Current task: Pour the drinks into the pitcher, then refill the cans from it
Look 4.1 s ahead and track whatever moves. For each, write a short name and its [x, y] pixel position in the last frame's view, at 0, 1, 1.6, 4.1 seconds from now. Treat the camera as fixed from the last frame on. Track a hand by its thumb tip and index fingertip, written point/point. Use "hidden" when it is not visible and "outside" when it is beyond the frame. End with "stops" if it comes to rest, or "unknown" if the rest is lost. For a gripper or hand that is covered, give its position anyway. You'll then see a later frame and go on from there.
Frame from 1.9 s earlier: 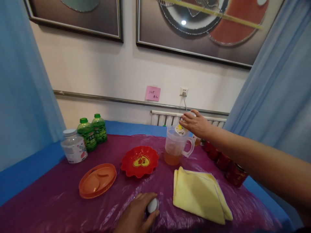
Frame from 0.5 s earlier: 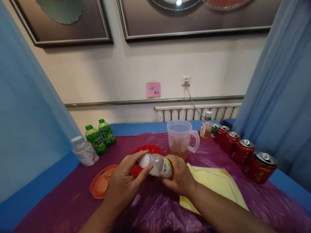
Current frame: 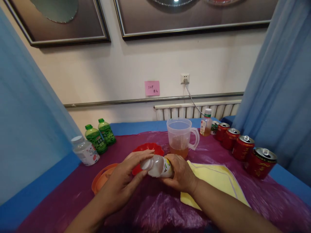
clear bottle with white leaf-print label: [160, 167] [161, 176] [153, 181] [69, 165]
white bottle cap: [146, 163] [151, 169] [141, 166] [57, 151]
tea bottle with green neck band: [206, 124] [206, 124] [206, 124] [182, 176]
white tea bottle cap: [208, 111] [208, 111] [208, 111] [182, 139]
left hand: [147, 170]/[153, 155] [156, 174]/[157, 155] [152, 189]/[147, 163] [146, 184]/[147, 162]
right hand: [162, 178]/[163, 161] [162, 192]/[159, 167] [162, 204]/[157, 169] [182, 175]/[180, 155]

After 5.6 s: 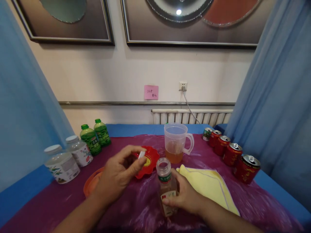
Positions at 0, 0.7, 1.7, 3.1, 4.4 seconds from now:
tea bottle with green neck band: [168, 191] [197, 126] [194, 124] [178, 116] [154, 163]
white tea bottle cap: [141, 155] [146, 194] [146, 194] [149, 203] [139, 158]
left hand: [147, 158]/[146, 157] [150, 197]/[150, 188] [149, 199]/[151, 189] [151, 211]/[155, 195] [143, 163]/[142, 150]
right hand: [165, 204]/[164, 178] [198, 133]/[198, 122] [197, 128]/[190, 120] [174, 124]/[172, 127] [149, 170]/[155, 153]

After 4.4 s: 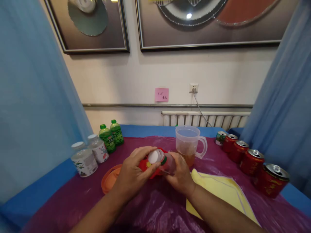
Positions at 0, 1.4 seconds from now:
tea bottle with green neck band: [166, 163] [171, 185]
white tea bottle cap: [154, 157] [161, 161]
left hand: [157, 162]/[157, 149] [167, 167]/[164, 146]
right hand: [162, 170]/[168, 154] [167, 198]/[164, 170]

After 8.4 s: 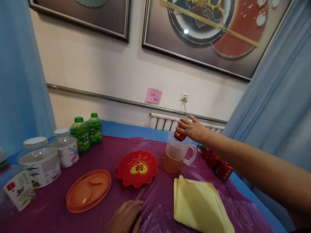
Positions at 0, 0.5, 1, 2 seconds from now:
red drink can: [181, 131] [183, 131] [190, 127] [117, 133]
right hand: [184, 129]/[177, 129] [187, 129]/[179, 128] [189, 133]/[191, 124] [140, 213]/[135, 195]

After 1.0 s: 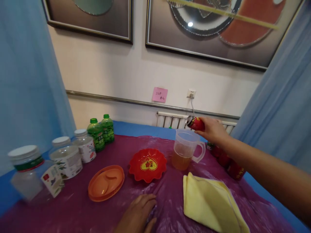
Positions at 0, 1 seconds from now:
red drink can: [196, 124] [126, 131]
left hand: [151, 218]/[159, 204] [128, 133]/[121, 132]
right hand: [196, 130]/[197, 120] [151, 204]/[146, 188]

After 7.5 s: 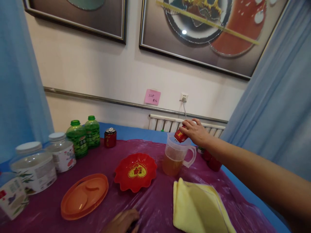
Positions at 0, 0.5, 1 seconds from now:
red drink can: [183, 133] [184, 132] [184, 145]
right hand: [187, 130]/[180, 129] [187, 134]/[183, 126] [182, 150]/[185, 140]

